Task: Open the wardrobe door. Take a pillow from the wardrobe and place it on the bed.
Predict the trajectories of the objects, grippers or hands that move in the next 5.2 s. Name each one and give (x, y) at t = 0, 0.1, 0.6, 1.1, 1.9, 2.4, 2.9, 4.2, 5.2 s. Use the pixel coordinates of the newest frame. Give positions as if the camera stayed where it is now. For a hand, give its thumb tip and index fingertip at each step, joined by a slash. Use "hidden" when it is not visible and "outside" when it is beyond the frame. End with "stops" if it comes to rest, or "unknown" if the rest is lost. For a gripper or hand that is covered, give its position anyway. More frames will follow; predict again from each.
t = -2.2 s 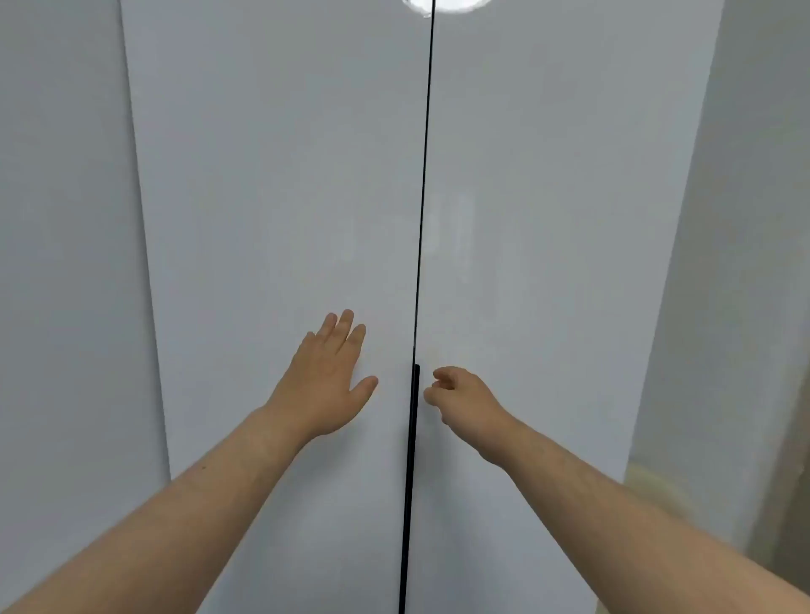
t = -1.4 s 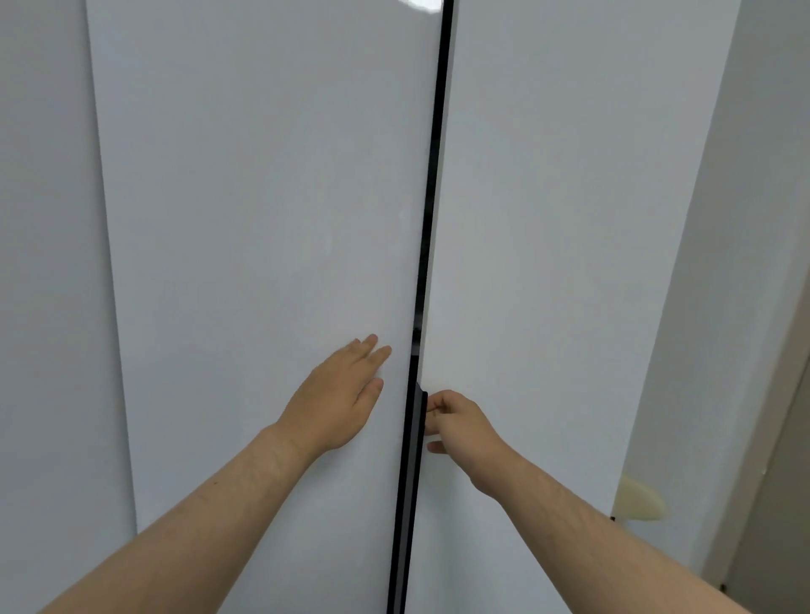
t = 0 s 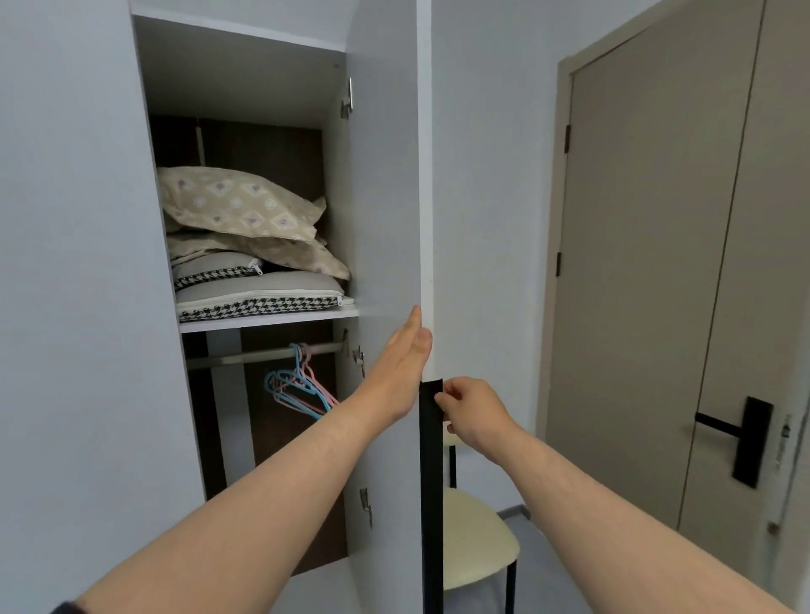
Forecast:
white wardrobe door with black handle: (392, 304) (394, 302) (412, 280) stops
plain white wardrobe door: (89, 317) (89, 317) (89, 317) (38, 299) (30, 252) outside outside outside outside
beige diamond-patterned pillow: (238, 203) (238, 203) (238, 203) (238, 203) (238, 203) (238, 203) (238, 203) (238, 203) (180, 206)
left hand: (432, 322)/(426, 299) (435, 322)/(427, 298) (252, 334)/(237, 313) (170, 298)/(117, 267) (157, 315)/(107, 265) outside outside (35, 207)/(19, 191) (91, 168)/(67, 190)
right hand: (439, 395)/(443, 412) (444, 395)/(449, 412) (314, 361)/(306, 331) (221, 337)/(221, 302) (232, 342)/(223, 308) outside outside (204, 197)/(218, 186) (216, 168)/(252, 184)

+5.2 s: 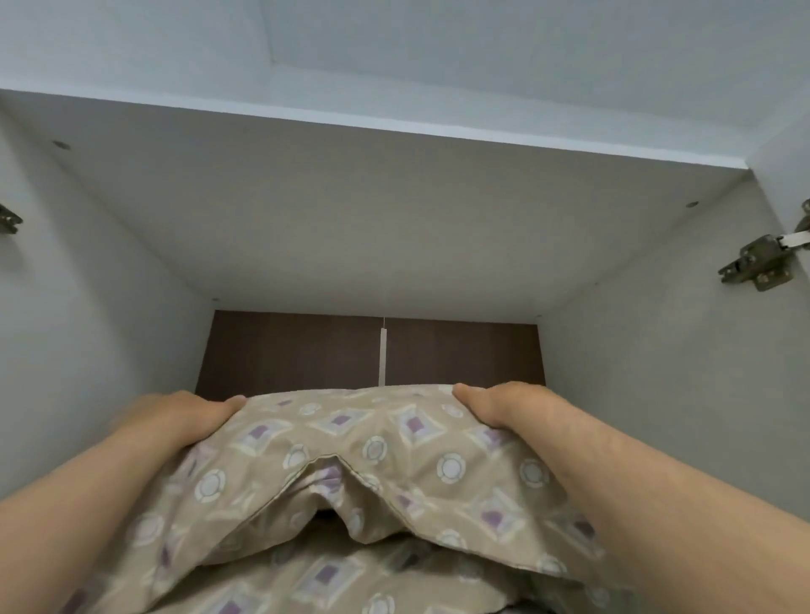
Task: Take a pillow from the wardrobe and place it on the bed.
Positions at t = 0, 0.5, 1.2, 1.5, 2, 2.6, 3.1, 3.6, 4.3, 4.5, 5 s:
beige diamond-patterned pillow: (367, 449) (355, 480) (359, 477) outside hidden hidden hidden hidden hidden hidden hidden
left hand: (253, 386)/(202, 423) (263, 470)/(203, 480) (165, 386)/(124, 404) outside unknown
right hand: (451, 381)/(494, 406) (449, 456)/(481, 465) (511, 393)/(555, 401) (724, 519)/(758, 535) unknown

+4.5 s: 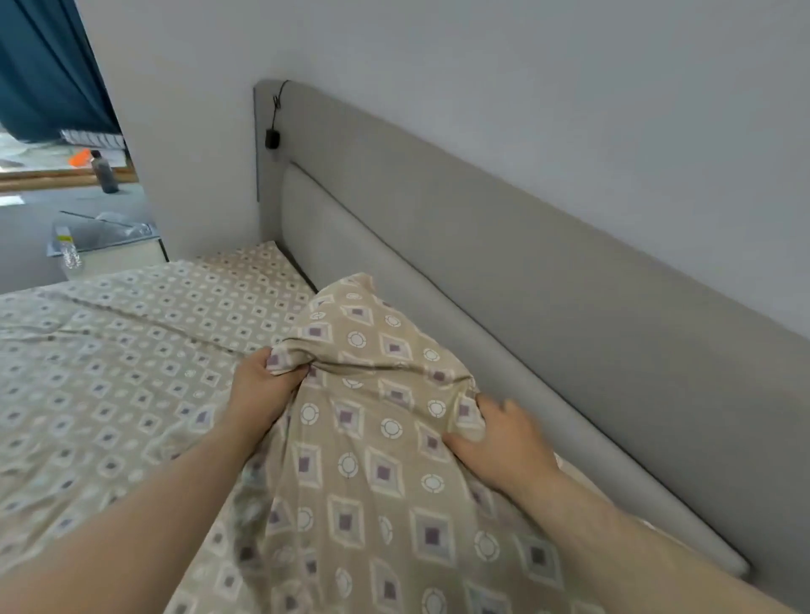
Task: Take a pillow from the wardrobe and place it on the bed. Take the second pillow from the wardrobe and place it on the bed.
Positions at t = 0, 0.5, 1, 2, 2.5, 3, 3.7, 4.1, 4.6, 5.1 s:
beige diamond-patterned pillow: (380, 462) (382, 453) (386, 447) (455, 478) (455, 478) hidden hidden hidden hidden hidden
left hand: (308, 364)/(303, 359) (343, 417)/(330, 413) (378, 424)/(365, 390) (410, 302)/(396, 280) unknown
right hand: (442, 433)/(467, 400) (428, 475)/(451, 443) (409, 468)/(424, 443) (476, 361)/(495, 325) unknown

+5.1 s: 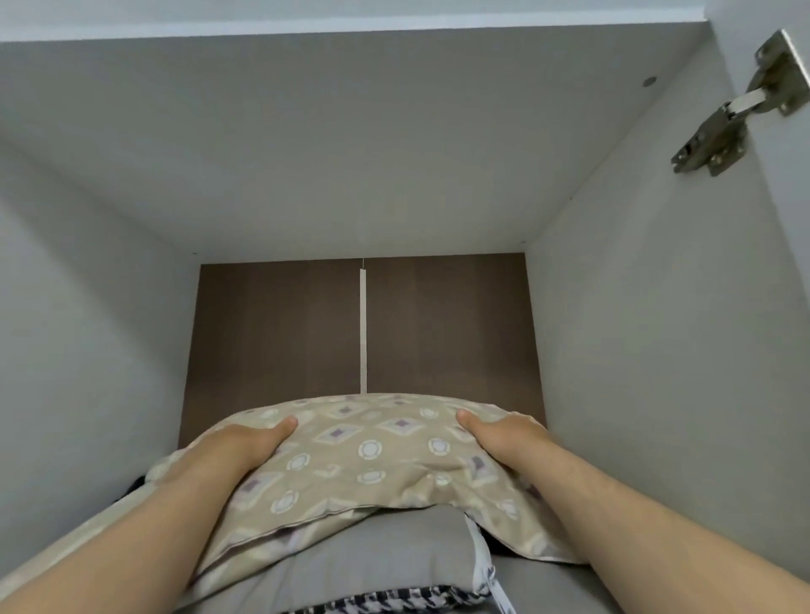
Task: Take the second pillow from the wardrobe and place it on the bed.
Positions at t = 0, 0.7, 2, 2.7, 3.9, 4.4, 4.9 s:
beige diamond-patterned pillow: (373, 456) (335, 449) hidden hidden hidden hidden hidden
left hand: (300, 410)/(255, 437) (266, 428)/(251, 439) unknown
right hand: (454, 406)/(497, 426) (437, 401)/(470, 405) unknown

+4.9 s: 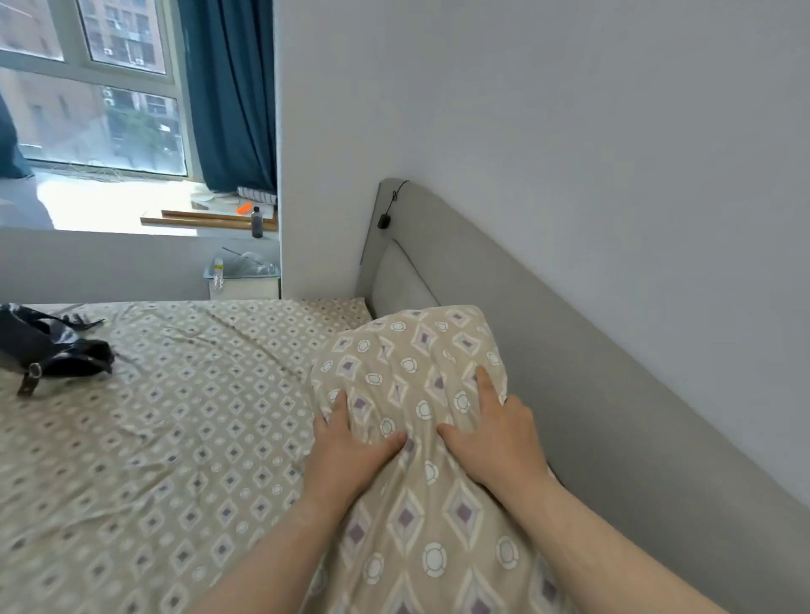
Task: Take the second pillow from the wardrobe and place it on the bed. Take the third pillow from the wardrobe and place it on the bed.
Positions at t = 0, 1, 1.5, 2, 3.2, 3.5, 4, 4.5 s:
beige diamond-patterned pillow: (418, 468) (396, 494) (401, 492) (401, 482) (401, 482) hidden hidden hidden
left hand: (407, 428)/(337, 383) (390, 477)/(354, 448) (404, 459)/(391, 427) (382, 443)/(361, 417) unknown
right hand: (438, 415)/(483, 359) (416, 476)/(433, 452) (398, 517)/(416, 490) (399, 516)/(410, 484) unknown

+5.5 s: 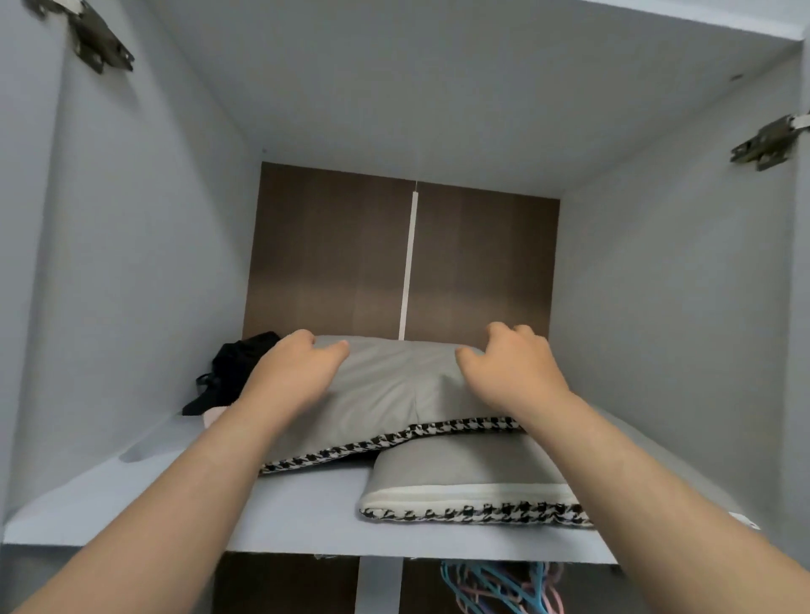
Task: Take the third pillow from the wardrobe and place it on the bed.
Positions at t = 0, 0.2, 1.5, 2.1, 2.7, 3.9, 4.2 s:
gray pillow with houndstooth trim: (392, 392) (381, 393) (405, 352) outside hidden hidden hidden
left hand: (341, 344)/(319, 353) (331, 354)/(303, 357) (319, 312)/(287, 330) unknown
right hand: (469, 348)/(490, 346) (441, 342)/(461, 356) (480, 317)/(523, 317) (645, 443)/(670, 407) unknown

